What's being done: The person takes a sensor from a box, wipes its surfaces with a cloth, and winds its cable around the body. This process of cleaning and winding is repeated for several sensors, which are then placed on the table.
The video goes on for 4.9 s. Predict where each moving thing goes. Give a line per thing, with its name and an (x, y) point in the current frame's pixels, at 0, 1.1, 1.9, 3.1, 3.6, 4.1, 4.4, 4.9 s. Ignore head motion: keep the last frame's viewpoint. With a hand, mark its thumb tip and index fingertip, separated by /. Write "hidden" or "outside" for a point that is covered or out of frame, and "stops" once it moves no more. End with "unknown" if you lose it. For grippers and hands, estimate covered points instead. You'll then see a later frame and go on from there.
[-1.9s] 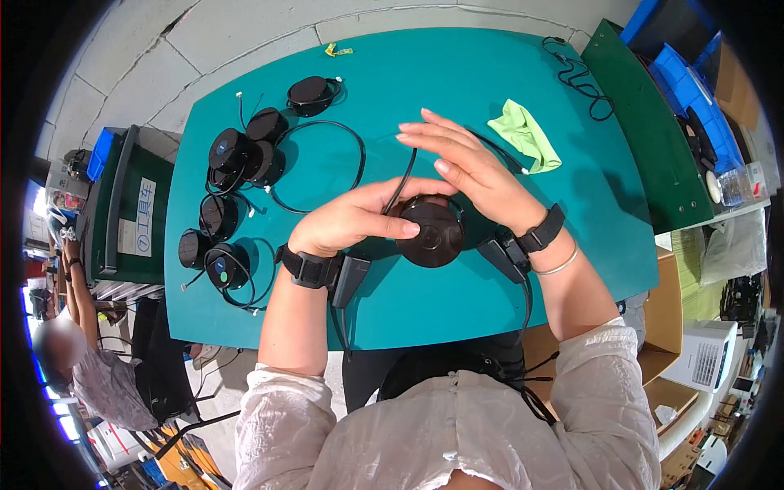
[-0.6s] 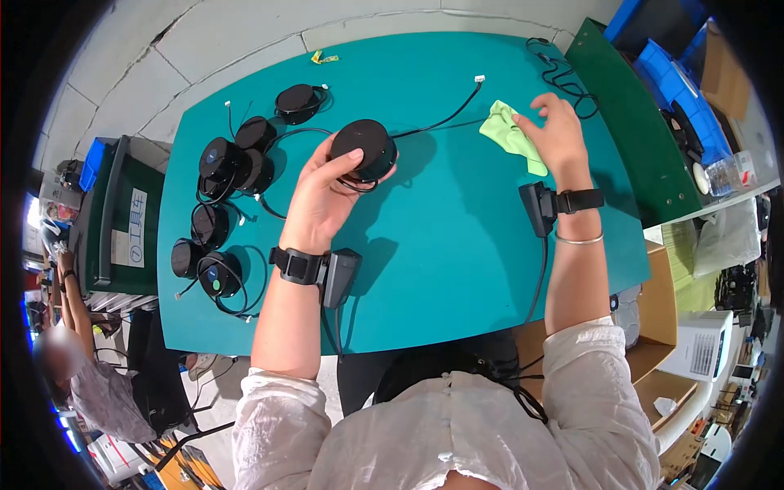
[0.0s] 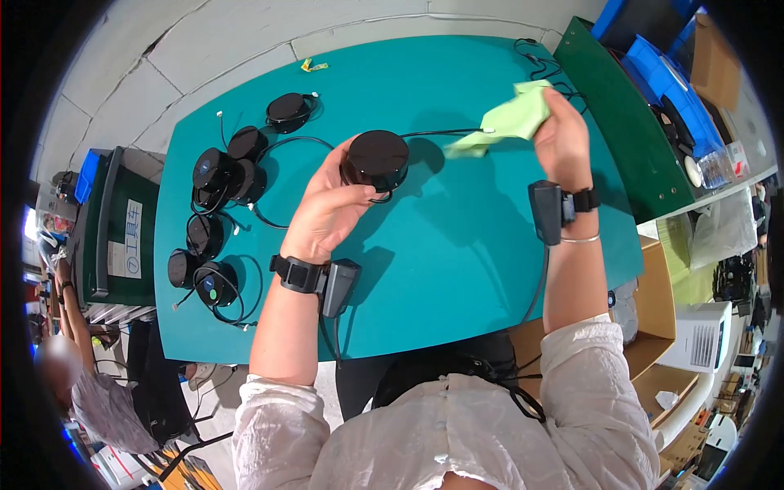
plain black round sensor with cable: (376, 160) (379, 145) (385, 177) (381, 157) (385, 156) (364, 153) (357, 154) (394, 190)
light green cleaning cloth: (514, 118) (423, 178) (373, 160) (410, 175) (402, 210) (481, 121) (364, 162) (384, 168)
left hand: (373, 188)/(371, 139) (395, 178)/(364, 126) (401, 202)/(367, 123) (397, 188)/(375, 121) (384, 201)/(386, 121) (340, 183)/(359, 129) (336, 182)/(359, 132) (379, 209)/(409, 157)
right hand: (550, 88)/(536, 85) (435, 136)/(412, 151) (390, 194)/(380, 149) (425, 152)/(404, 161) (418, 169)/(399, 170) (511, 100)/(501, 81) (407, 194)/(371, 156) (405, 179)/(379, 156)

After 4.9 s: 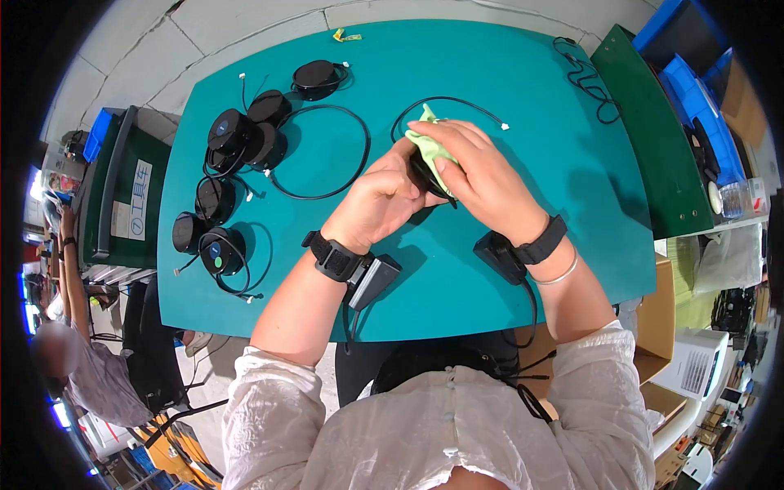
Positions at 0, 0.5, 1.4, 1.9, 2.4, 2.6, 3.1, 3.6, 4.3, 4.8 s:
plain black round sensor with cable: (428, 170) (432, 172) (422, 166) (402, 141) (441, 130) (435, 170) (369, 128) (377, 122) (387, 124) (402, 134)
light green cleaning cloth: (431, 145) (564, 131) stops
left hand: (411, 188)/(446, 139) (413, 169)/(433, 120) (405, 161)/(421, 120) (369, 120)/(402, 114) (400, 131)/(414, 106) (405, 135)/(421, 132) (359, 119)/(363, 105) (363, 117)/(377, 103) (369, 117)/(384, 101) (391, 130)/(403, 114)
right hand: (442, 161)/(417, 133) (550, 108)/(549, 91) (460, 148)/(447, 134) (440, 164)/(433, 136) (445, 158)/(448, 109) (457, 201)/(436, 136) (474, 132)/(445, 114) (469, 150)/(457, 137) (471, 158)/(460, 139) (502, 118)/(477, 111)

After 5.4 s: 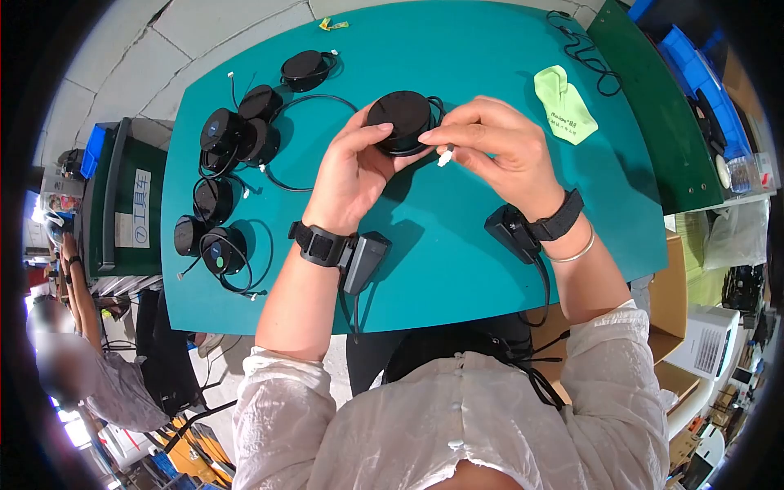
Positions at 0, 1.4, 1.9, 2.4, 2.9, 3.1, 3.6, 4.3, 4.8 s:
plain black round sensor with cable: (402, 122) (396, 110) (308, 103) (234, 188) (246, 187) (246, 200) hidden hidden hidden
left hand: (386, 122)/(403, 100) (391, 118)/(374, 90) (311, 121)/(274, 88) (225, 203)/(220, 177) (237, 195)/(215, 178) (232, 178)/(214, 170) (396, 160)/(395, 130) (523, 240)/(519, 173) (535, 232)/(503, 166)
right hand: (448, 154)/(430, 139) (451, 148)/(417, 133) (457, 140)/(422, 128) (469, 110)/(447, 107) (479, 103)/(461, 100) (519, 82)/(496, 71) (715, 289)/(717, 272) (619, 293)/(621, 297) (612, 287)/(627, 289)

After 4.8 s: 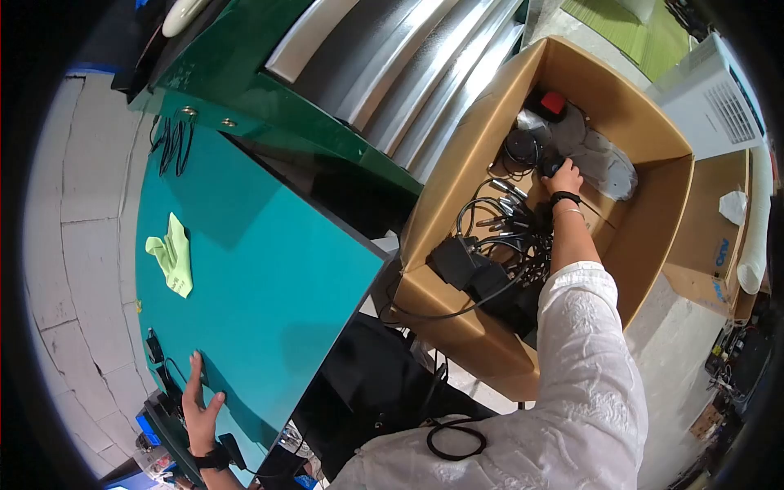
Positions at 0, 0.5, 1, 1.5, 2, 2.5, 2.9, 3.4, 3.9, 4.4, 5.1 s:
black round sensor with blue label and cable: (552, 165) (603, 154) hidden (126, 421) (156, 381) (158, 379) (158, 379) (158, 381) (165, 376) (164, 377) (159, 382)
left hand: (224, 395)/(197, 357) (222, 403)/(197, 361) (185, 451)/(160, 418) (132, 444)/(120, 419) (152, 393)/(153, 373) (162, 392)/(153, 370) (164, 394)/(150, 373) (158, 396)/(152, 371) (154, 381)/(166, 363) (155, 382)/(166, 369) (166, 399)/(154, 380)
right hand: (543, 181)/(567, 161) (585, 161)/(623, 150) unknown

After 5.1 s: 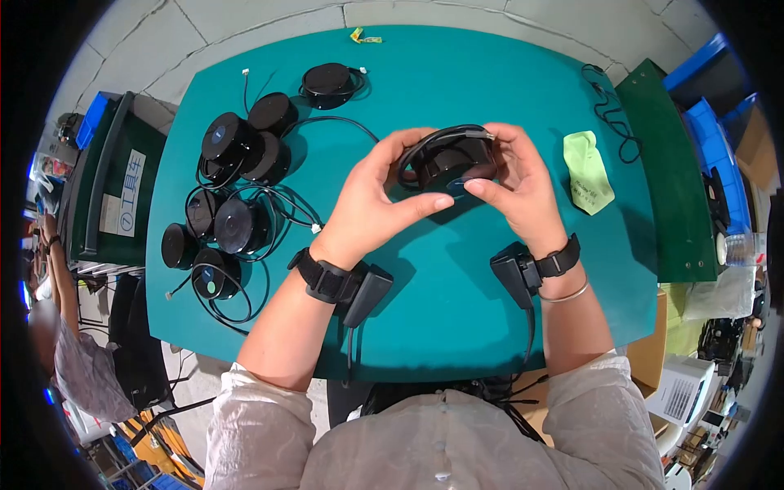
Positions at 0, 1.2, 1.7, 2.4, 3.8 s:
light green cleaning cloth: (588, 173) (574, 141) (530, 159) (457, 163) (544, 129)
black round sensor with blue label and cable: (453, 162) (417, 127) (411, 156) (438, 155) (427, 140)
left hand: (449, 195)/(435, 140) (378, 131)/(409, 114) (345, 125)/(417, 119) (445, 195)/(431, 126) (388, 150)/(434, 120)
right hand: (465, 181)/(477, 130) (564, 134)/(588, 130) (566, 126)/(555, 133) (465, 190)/(448, 135) (563, 127)/(544, 109)

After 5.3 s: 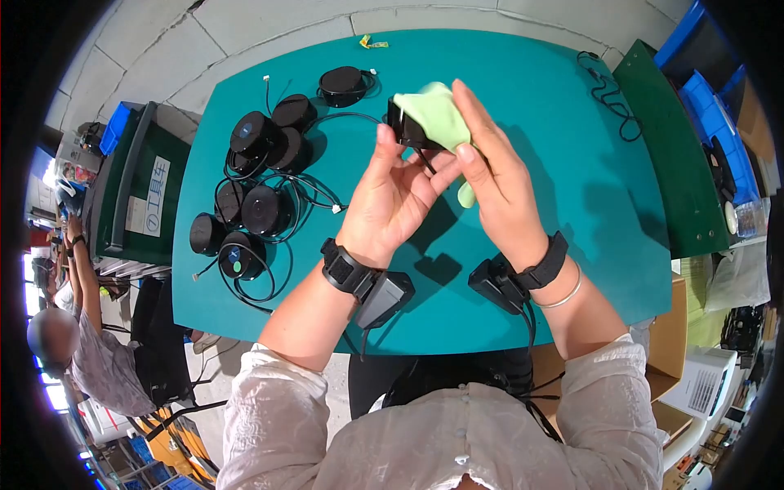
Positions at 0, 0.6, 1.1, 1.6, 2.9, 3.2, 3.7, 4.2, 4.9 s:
light green cleaning cloth: (439, 119) (449, 165) (468, 167) (467, 148) (587, 148) stops
black round sensor with blue label and cable: (413, 125) (407, 108) (474, 158) (465, 169) (423, 165) (429, 160) (427, 142) (436, 146) (430, 137)
left hand: (377, 121)/(431, 117) (417, 147)/(374, 84) (463, 197)/(467, 128) (461, 182)/(437, 125) (328, 145)/(451, 123) (358, 135)/(456, 125) (393, 125)/(451, 117) (395, 118)/(451, 116) (421, 136)/(437, 117)
right hand: (464, 148)/(461, 94) (471, 143)/(443, 133) (501, 117)/(475, 108) (477, 149)/(461, 137) (544, 100)/(543, 84) (501, 118)/(478, 106) (506, 113)/(494, 89) (528, 103)/(514, 87) (527, 104)/(507, 88)

